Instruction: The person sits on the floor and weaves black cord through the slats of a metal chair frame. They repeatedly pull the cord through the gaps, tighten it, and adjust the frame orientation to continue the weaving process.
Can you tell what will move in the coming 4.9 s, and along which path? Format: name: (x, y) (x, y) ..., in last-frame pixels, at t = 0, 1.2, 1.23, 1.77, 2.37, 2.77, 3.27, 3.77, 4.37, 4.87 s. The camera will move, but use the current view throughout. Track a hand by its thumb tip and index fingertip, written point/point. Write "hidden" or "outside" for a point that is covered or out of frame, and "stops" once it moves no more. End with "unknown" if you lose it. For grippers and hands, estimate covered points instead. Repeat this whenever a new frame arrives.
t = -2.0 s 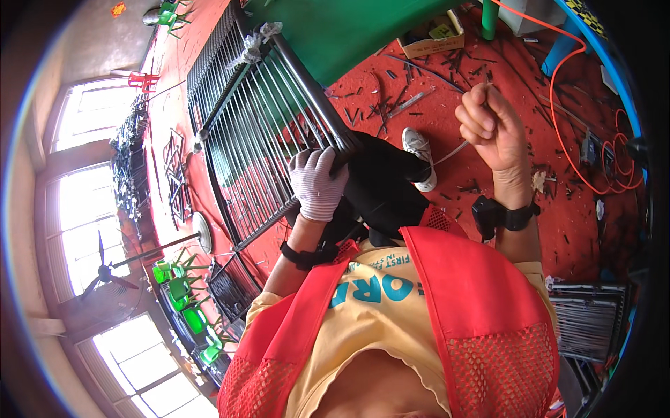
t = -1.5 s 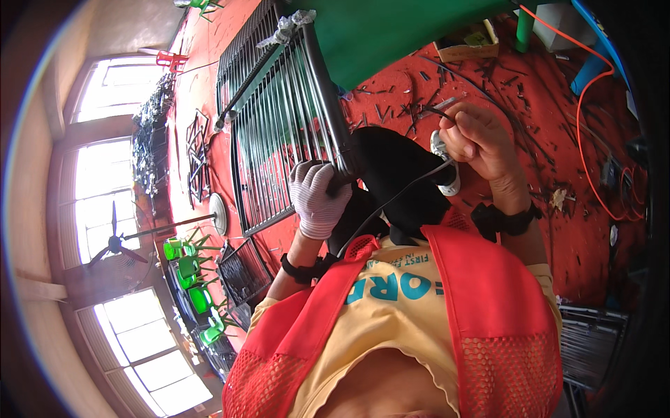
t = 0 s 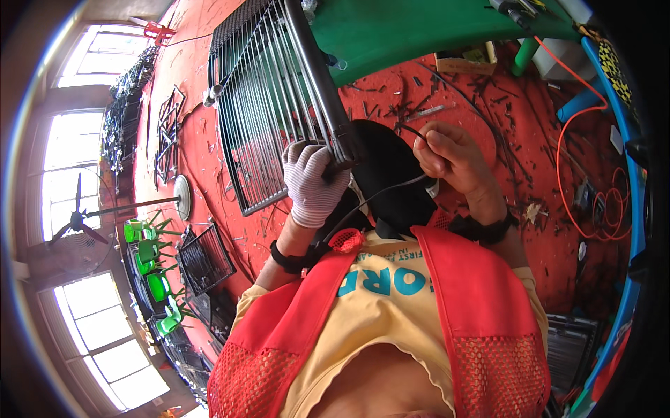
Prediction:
black slatted metal chair frame: (274, 110) (237, 96) (238, 96) (227, 101) (218, 105) (227, 105) (243, 107) (285, 111) (288, 110) (296, 112)
black weaving cord: (406, 183) (383, 190) (383, 190) (380, 192) (378, 194) (379, 196) (383, 197) (397, 198) (389, 194) (376, 194)
left hand: (345, 164)/(333, 156) (281, 177)/(266, 171) (280, 176)/(265, 170) (269, 179)/(249, 169) (260, 183)/(235, 171) (273, 182)/(252, 172) (301, 175)/(284, 166) (367, 157)/(360, 148) (338, 173)/(332, 152) (252, 211)/(273, 199)
right hand: (430, 134)/(418, 147) (404, 144)/(398, 158) (404, 144)/(397, 158) (399, 149)/(391, 162) (396, 151)/(389, 163) (398, 152)/(390, 164) (405, 153)/(397, 164) (426, 156)/(416, 165) (419, 145)/(412, 155) (426, 111)/(422, 111)

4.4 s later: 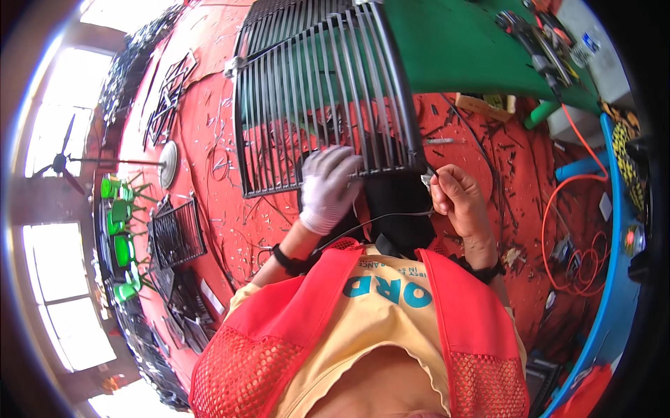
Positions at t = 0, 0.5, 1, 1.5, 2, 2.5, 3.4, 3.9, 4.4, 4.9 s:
black slatted metal chair frame: (319, 104) (321, 109) (326, 123) (329, 131) (324, 132) (329, 134) (253, 136) (281, 124) (339, 126) (310, 113)
black weaving cord: (403, 214) (380, 209) (381, 210) hidden hidden hidden (376, 222) (397, 228) (456, 258) (406, 232)
left hand: (351, 181)/(353, 159) (244, 196)/(266, 189) (249, 194)/(260, 181) (261, 197)/(276, 182) (272, 193)/(276, 184) (267, 194)/(274, 182) (176, 193)/(168, 178) (340, 211)/(335, 183) (400, 214)/(404, 200) (340, 198)/(322, 185)
right hand: (443, 175)/(433, 183) (452, 145)/(448, 143) (440, 160)/(436, 162) (453, 166)/(446, 170) (456, 166)/(450, 170) (452, 168)/(445, 172) (413, 183)/(407, 186) (404, 226)/(400, 238) (489, 225)/(478, 233) (431, 197)/(421, 200)

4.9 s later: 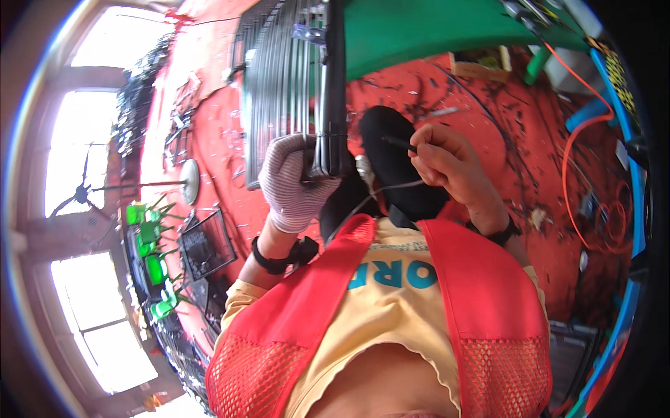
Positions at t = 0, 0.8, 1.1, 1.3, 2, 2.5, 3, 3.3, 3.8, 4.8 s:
black slatted metal chair frame: (293, 94) (231, 80) (224, 90) (224, 91) (230, 90) (236, 86) (239, 85) (240, 85) (247, 82) (227, 76)
black weaving cord: (403, 185) (324, 206) (311, 218) (309, 217) (312, 215) (319, 210) (319, 208) (320, 208) (328, 208) (259, 162)
left hand: (336, 166)/(316, 155) (267, 161)/(241, 155) (263, 162)/(236, 158) (262, 163)/(238, 156) (271, 164)/(240, 155) (279, 164)/(247, 152) (284, 164)/(256, 156) (288, 164)/(259, 157) (294, 158)/(265, 154) (275, 159)/(245, 151)
right hand: (419, 146)/(412, 152) (307, 144)/(305, 153) (282, 164)/(283, 174) (282, 163)/(282, 172) (281, 168)/(286, 180) (291, 168)/(299, 177) (291, 172)/(304, 184) (294, 172)/(306, 183) (295, 165)/(303, 175) (270, 160)/(265, 175)

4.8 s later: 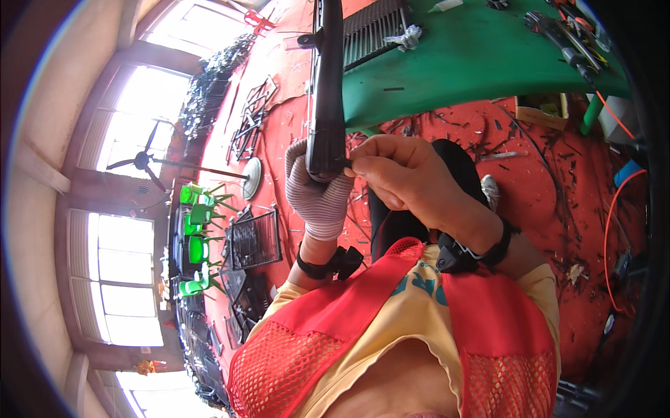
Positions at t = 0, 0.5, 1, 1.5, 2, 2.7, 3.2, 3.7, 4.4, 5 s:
black slatted metal chair frame: (327, 86) (287, 98) (266, 117) (252, 148) (358, 127) (395, 136) (404, 135) (382, 141) (342, 159) (341, 161)
black weaving cord: (348, 163) (293, 151) (278, 167) (328, 127) (392, 125) (440, 222) (451, 217) (455, 214) (467, 207) (457, 157)
left hand: (357, 165)/(331, 154) (285, 163)/(261, 146) (265, 204)/(255, 174) (203, 232)/(208, 191) (274, 181)/(303, 173) (365, 191)/(367, 186) (386, 198)/(386, 191) (367, 205)/(358, 197) (343, 218)/(359, 196) (346, 219)/(358, 199)
right hand: (358, 162)/(350, 175) (302, 150)/(299, 161) (287, 168)/(288, 178) (335, 130)/(332, 138) (400, 126)/(394, 135) (441, 167)/(439, 173) (441, 176)/(443, 175) (445, 175)/(446, 175) (458, 157)/(460, 158) (457, 155)/(460, 157)

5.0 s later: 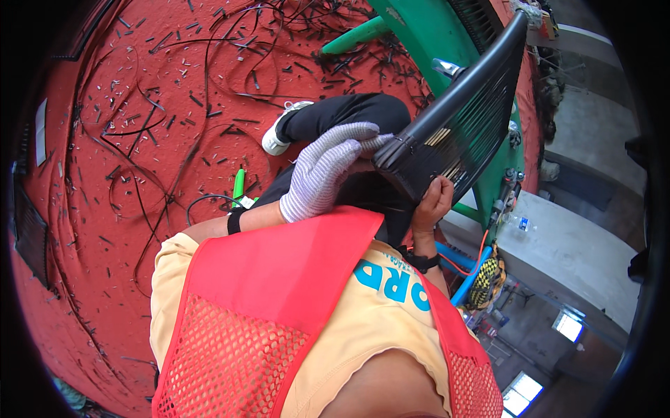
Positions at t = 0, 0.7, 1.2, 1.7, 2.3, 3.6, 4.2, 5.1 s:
black slatted metal chair frame: (463, 123) (432, 110) (435, 112) (437, 116) (435, 122) (464, 137) (445, 127) (437, 117)
black weaving cord: (433, 178) (419, 169) (418, 168) (416, 167) (396, 208) (389, 212) hidden hidden
left hand: (348, 144)/(372, 128) (311, 125)/(325, 110) (341, 137)/(344, 117) (330, 127)/(339, 114) (342, 137)/(341, 119) (384, 176)/(397, 164) (330, 135)/(348, 132) (380, 137)/(376, 142)
right hand: (437, 180)/(433, 179) (423, 171)/(419, 170) (422, 170)/(417, 170) (421, 170)/(416, 169) (424, 169)/(422, 170) (433, 193)/(433, 187) (372, 153)/(376, 151) (418, 202)/(410, 198)

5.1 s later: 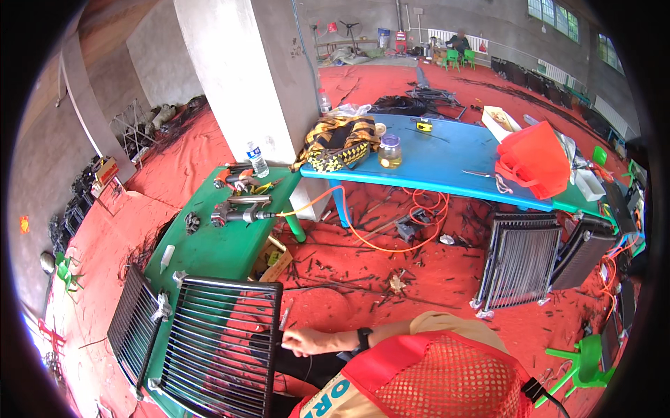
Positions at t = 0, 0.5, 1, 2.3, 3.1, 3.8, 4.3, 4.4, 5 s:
black slatted metal chair frame: (220, 345) (225, 340) (227, 349) (257, 344) (254, 352) (256, 348) stops
partly woven black chair frame: (134, 326) (134, 326) (134, 326) (138, 332) (147, 336) stops
left hand: (260, 382)/(266, 376) (258, 372)/(266, 369) (235, 417)/(243, 416) (174, 334)/(168, 333) (223, 338)/(204, 335) (226, 347)/(210, 339) stops
right hand: (283, 345)/(286, 347) (292, 331)/(300, 338) (274, 312)/(279, 322) (320, 319)/(326, 325) (321, 321)/(332, 325) (318, 326)/(331, 336) (314, 328)/(322, 337) stops

